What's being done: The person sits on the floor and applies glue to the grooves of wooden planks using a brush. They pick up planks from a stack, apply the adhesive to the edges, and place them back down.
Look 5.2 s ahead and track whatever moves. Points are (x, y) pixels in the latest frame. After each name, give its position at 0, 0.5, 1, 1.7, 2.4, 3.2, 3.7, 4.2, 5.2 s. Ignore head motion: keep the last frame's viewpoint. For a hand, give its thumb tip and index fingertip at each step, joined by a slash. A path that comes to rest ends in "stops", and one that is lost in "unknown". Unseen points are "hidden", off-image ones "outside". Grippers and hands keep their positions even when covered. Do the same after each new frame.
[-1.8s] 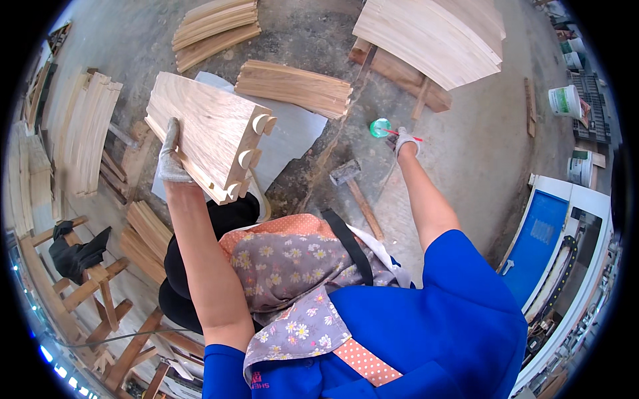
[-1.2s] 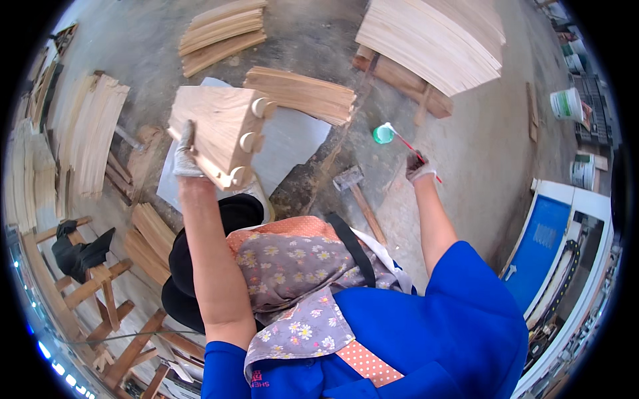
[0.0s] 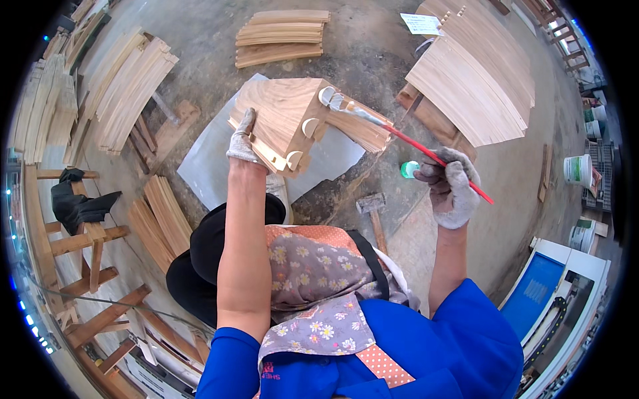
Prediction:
red-handled glue brush: (411, 143) (401, 149) (394, 145) (389, 161) (400, 158) (426, 180) (434, 170) (385, 145) (401, 152)
right hand: (457, 165)/(443, 149) (445, 167)/(428, 152) (437, 165)/(423, 150) (425, 191)/(418, 177) (438, 181)/(431, 167) (426, 173)/(423, 174) (451, 187)/(447, 182) (430, 163)/(414, 147) (441, 175)/(430, 165)

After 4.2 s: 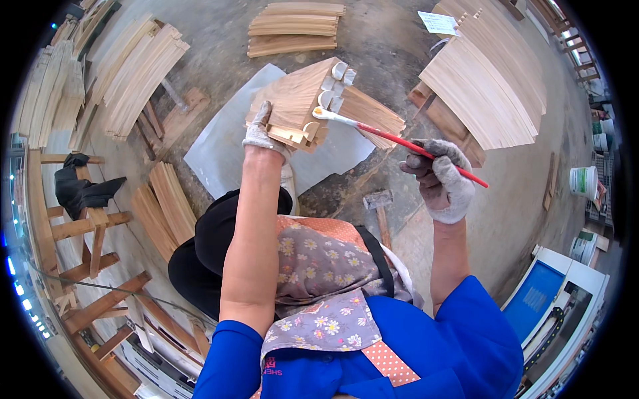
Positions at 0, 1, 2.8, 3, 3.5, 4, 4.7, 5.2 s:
red-handled glue brush: (401, 142) (417, 150) (411, 158) (403, 155) (429, 134) (431, 124) (420, 137) (455, 169)
pair of wooden planks with rounded tenons: (298, 101) hidden (287, 99) (291, 99) (292, 101) (292, 103) (293, 100) (263, 88)
right hand: (445, 162)/(430, 145) (456, 175)/(445, 164) (446, 173)/(435, 162) (442, 172)/(430, 163) (463, 165)/(454, 149) (467, 158)/(457, 140) (450, 163)/(441, 147) (460, 168)/(456, 165)

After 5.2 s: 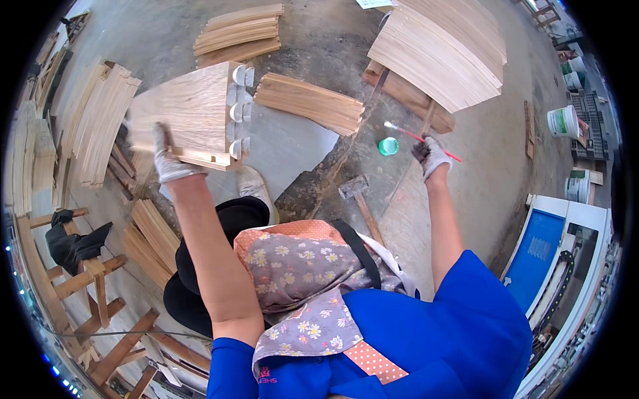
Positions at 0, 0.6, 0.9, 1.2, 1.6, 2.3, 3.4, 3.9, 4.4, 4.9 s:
red-handled glue brush: (422, 140) (419, 159) stops
pair of wooden planks with rounded tenons: (190, 115) (79, 142) (159, 153) (208, 177) (229, 180) (230, 169) (215, 165) stops
long wooden plank with rounded notches: (156, 231) (156, 231) (156, 231) (156, 231) (156, 231) (156, 231) (135, 244) (135, 203) (262, 109) (334, 35)
long wooden plank with rounded notches: (143, 253) (143, 253) (143, 253) (143, 253) (143, 253) (143, 253) (143, 253) (143, 253) (120, 279) (91, 384)
left hand: (158, 125)/(173, 112) (95, 155)/(78, 153) (149, 177)/(141, 168) (205, 184)/(202, 179) (228, 175)/(226, 174) (212, 169)/(214, 170) (190, 264)/(168, 272) (179, 239)/(153, 241) (184, 281)/(166, 296) (140, 315)/(144, 298)
right hand: (428, 138)/(423, 135) (396, 172)/(394, 175) (382, 217)/(381, 219) (385, 216)/(384, 215) (370, 202)/(369, 202) (347, 197)/(348, 196) (280, 166)/(281, 164) (163, 220)/(170, 218) (248, 106)/(247, 106) (375, 43)/(364, 34)

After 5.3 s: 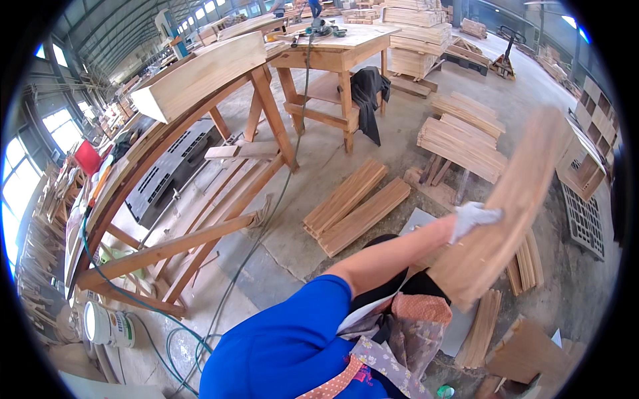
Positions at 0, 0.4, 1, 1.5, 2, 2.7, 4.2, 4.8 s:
long wooden plank with rounded notches: (534, 354) (509, 392) (503, 383) outside (511, 394) (508, 398) (515, 392) (513, 396)
long wooden plank with rounded notches: (502, 211) (532, 332) (507, 360) (510, 381) (495, 373) (496, 376) (501, 379) (508, 375)
left hand: (498, 214)/(501, 217) (521, 337)/(511, 331) (495, 383)/(488, 382) (503, 394)/(502, 391) (514, 381)/(511, 380) (519, 382)/(515, 381) (517, 387)/(514, 385) (523, 383)/(521, 379)
right hand: (537, 377)/(539, 364) outside/(527, 392) (504, 395)/(502, 398) outside outside outside outside outside

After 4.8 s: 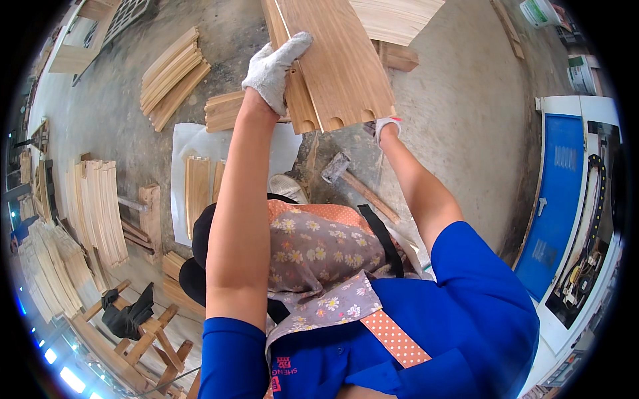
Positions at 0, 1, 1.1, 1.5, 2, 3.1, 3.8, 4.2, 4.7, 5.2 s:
red-handled glue brush: (389, 119) (460, 152) (463, 152) (464, 160) (451, 186) (432, 198) (496, 176) (483, 171) (525, 159) (426, 55)
long wooden plank with rounded notches: (337, 58) (338, 36) (340, 32) (343, 32) (344, 33) (348, 37) (343, 34) (343, 34) (344, 35) (334, 31)
long wooden plank with rounded notches: (295, 85) (305, 71) (308, 69) (313, 68) (316, 69) (318, 73) (312, 71) (312, 72) (312, 73) (343, 104)
left hand: (306, 39)/(304, 36) (315, 32)/(315, 30) (316, 31)/(316, 29) (321, 29)/(319, 29) (324, 29)/(321, 28) (325, 28)/(321, 29) (319, 28)/(318, 27) unknown
right hand: (379, 109)/(373, 113) (489, 165)/(479, 161) (496, 167)/(484, 161) (494, 172)/(479, 162) (474, 193)/(464, 179) (425, 217)/(427, 203) (514, 208)/(507, 185) (493, 181)/(486, 162) (528, 176)/(520, 135) (387, 79)/(392, 50)

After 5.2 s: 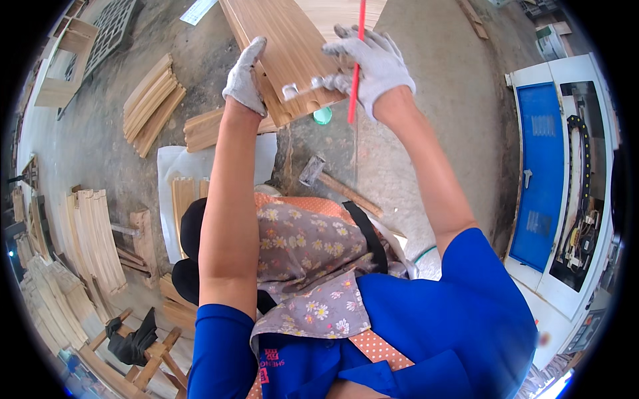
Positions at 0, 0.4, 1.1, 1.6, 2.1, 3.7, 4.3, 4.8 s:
red-handled glue brush: (359, 45) (417, 83) (352, 121) (350, 122) (361, 126) (421, 140) (408, 146) (382, 162)
long wooden plank with rounded notches: (302, 105) (305, 96) (308, 102) (305, 101) (306, 101) (313, 91) stops
right hand: (333, 74)/(334, 49) (418, 76)/(407, 72) (342, 117)/(340, 119) (344, 117)/(343, 119) (367, 124)/(361, 122) (432, 144)/(425, 133) (427, 151)/(418, 140) (389, 174)/(385, 166)

